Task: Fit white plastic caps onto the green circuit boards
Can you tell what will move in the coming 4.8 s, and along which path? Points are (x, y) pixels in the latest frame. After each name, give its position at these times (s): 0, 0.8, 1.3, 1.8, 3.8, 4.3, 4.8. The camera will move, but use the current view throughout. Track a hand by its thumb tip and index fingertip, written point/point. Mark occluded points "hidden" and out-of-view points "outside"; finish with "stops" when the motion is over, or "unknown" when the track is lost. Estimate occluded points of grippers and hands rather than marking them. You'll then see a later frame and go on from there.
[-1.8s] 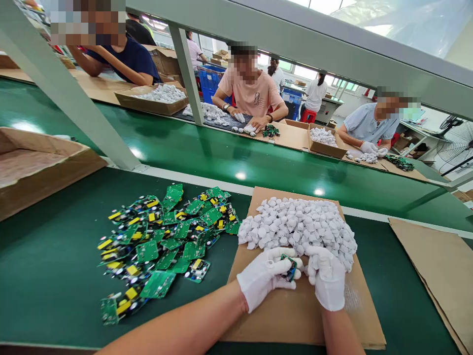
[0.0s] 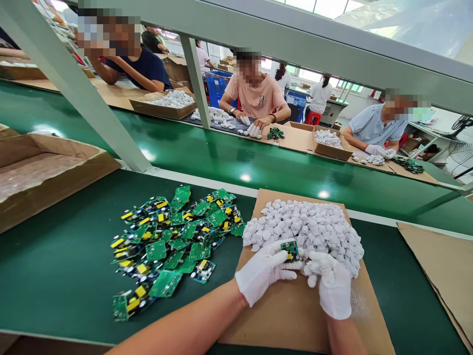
green circuit board with yellow transformer: (289, 250) (290, 252) (289, 254) (290, 254) hidden (297, 258) (298, 258)
white plastic cap: hidden (304, 258) (296, 257) (294, 257) hidden hidden hidden
left hand: (291, 253)/(296, 245) (294, 255)/(298, 243) (294, 262)/(297, 241) (296, 254)/(303, 251) unknown
right hand: (320, 257)/(310, 254) (316, 264)/(310, 254) (300, 265)/(300, 259) (300, 262)/(297, 253) unknown

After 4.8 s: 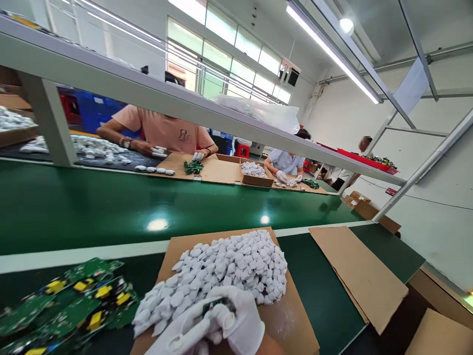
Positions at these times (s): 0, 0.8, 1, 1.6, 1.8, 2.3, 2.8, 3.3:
green circuit board with yellow transformer: (218, 307) (205, 296) (209, 296) (208, 298) (204, 301) (212, 296) (208, 299) (212, 296)
left hand: (219, 315)/(226, 305) (210, 295)/(215, 311) (206, 295)/(214, 310) (206, 295)/(211, 314) (211, 293)/(213, 311) (203, 297)/(217, 302) (216, 300)/(221, 307) (207, 298)/(213, 309)
right hand: (213, 306)/(207, 297) (214, 295)/(209, 278) (212, 300)/(210, 279) (210, 305)/(209, 284) (210, 303)/(207, 285) (209, 304)/(209, 283) (217, 297)/(208, 289) (208, 315)/(211, 283)

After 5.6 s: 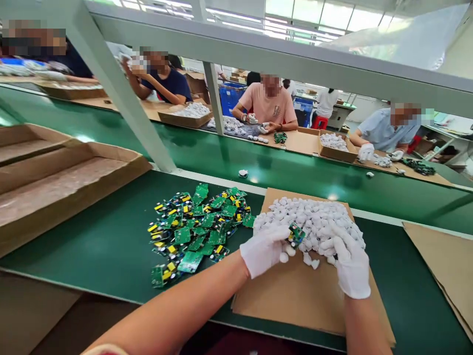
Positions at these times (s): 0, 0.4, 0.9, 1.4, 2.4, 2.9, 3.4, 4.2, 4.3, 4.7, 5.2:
green circuit board with yellow transformer: (296, 237) (302, 254) (299, 255) (297, 250) (295, 243) (296, 244) (295, 244) (294, 239) stops
left hand: (291, 230)/(296, 235) (296, 254)/(302, 255) (294, 253)/(306, 252) (292, 248)/(301, 249) (295, 242)/(301, 237) (296, 242)/(301, 236) (295, 242)/(301, 237) (297, 241)/(301, 234) (298, 241)/(303, 235) (296, 247)/(300, 230) (300, 242)/(306, 237)
right hand: (332, 239)/(326, 228) (307, 267)/(309, 266) (322, 243)/(317, 240) unknown

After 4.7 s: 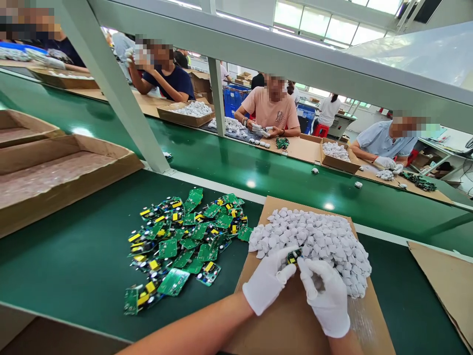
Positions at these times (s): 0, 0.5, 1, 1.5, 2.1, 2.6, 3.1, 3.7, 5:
green circuit board with yellow transformer: (293, 256) (293, 255) (291, 262) (293, 263) (290, 268) (295, 268) (301, 267) (301, 264) (293, 260)
white plastic cap: (301, 261) (300, 259) (297, 264) (294, 270) hidden hidden hidden hidden (294, 266)
left hand: (297, 269)/(301, 247) (302, 265)/(308, 257) (307, 270)/(300, 272) (305, 268)/(302, 272) (297, 257)/(304, 263) (300, 267)/(307, 272) (307, 271)/(309, 274) (308, 273)/(308, 276) (306, 274)/(302, 267)
right hand: (306, 271)/(305, 265) (307, 268)/(307, 254) (297, 274)/(292, 261) (297, 275)/(311, 243) (300, 271)/(295, 257) (303, 278)/(287, 270) (297, 272)/(297, 248) (304, 266)/(295, 251) (321, 265)/(318, 242)

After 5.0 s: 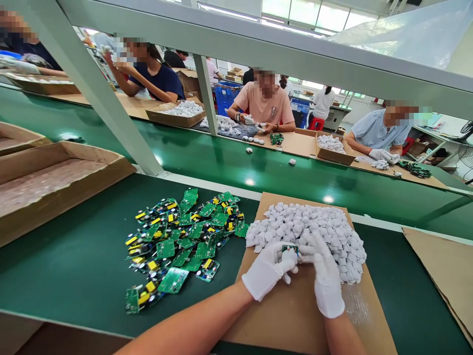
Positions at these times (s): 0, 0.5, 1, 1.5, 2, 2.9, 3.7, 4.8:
green circuit board with yellow transformer: (289, 251) (285, 258) (298, 254) (303, 253) (296, 251) (297, 261) (304, 269) hidden
white plastic cap: (290, 257) (293, 259) (296, 260) (300, 263) (295, 259) (296, 263) (298, 265) hidden
left hand: (301, 264)/(298, 258) (293, 266)/(299, 255) (299, 267)/(300, 250) (301, 262)/(308, 267) (297, 255)/(302, 264) (301, 260)/(305, 263) (302, 262)/(305, 257) unknown
right hand: (315, 254)/(313, 233) (282, 312)/(293, 258) unknown

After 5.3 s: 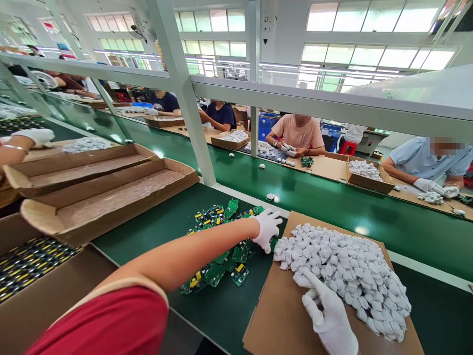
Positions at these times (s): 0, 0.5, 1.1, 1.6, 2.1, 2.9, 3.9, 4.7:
green circuit board with yellow transformer: (273, 243) (277, 229) (328, 351) (322, 317) outside outside (325, 317) (323, 312)
left hand: (273, 247)/(277, 238) (281, 241)/(282, 226) (318, 338)/outside (309, 330)/(332, 311) outside outside (323, 309)/(338, 319) (322, 304)/(334, 313)
right hand: (308, 295)/(303, 272) (318, 290)/(313, 272) (332, 281)/(332, 266) (347, 279)/(341, 264) (307, 256)/(295, 244) (285, 258)/(282, 258) (401, 347)/(400, 342) outside/(386, 343)

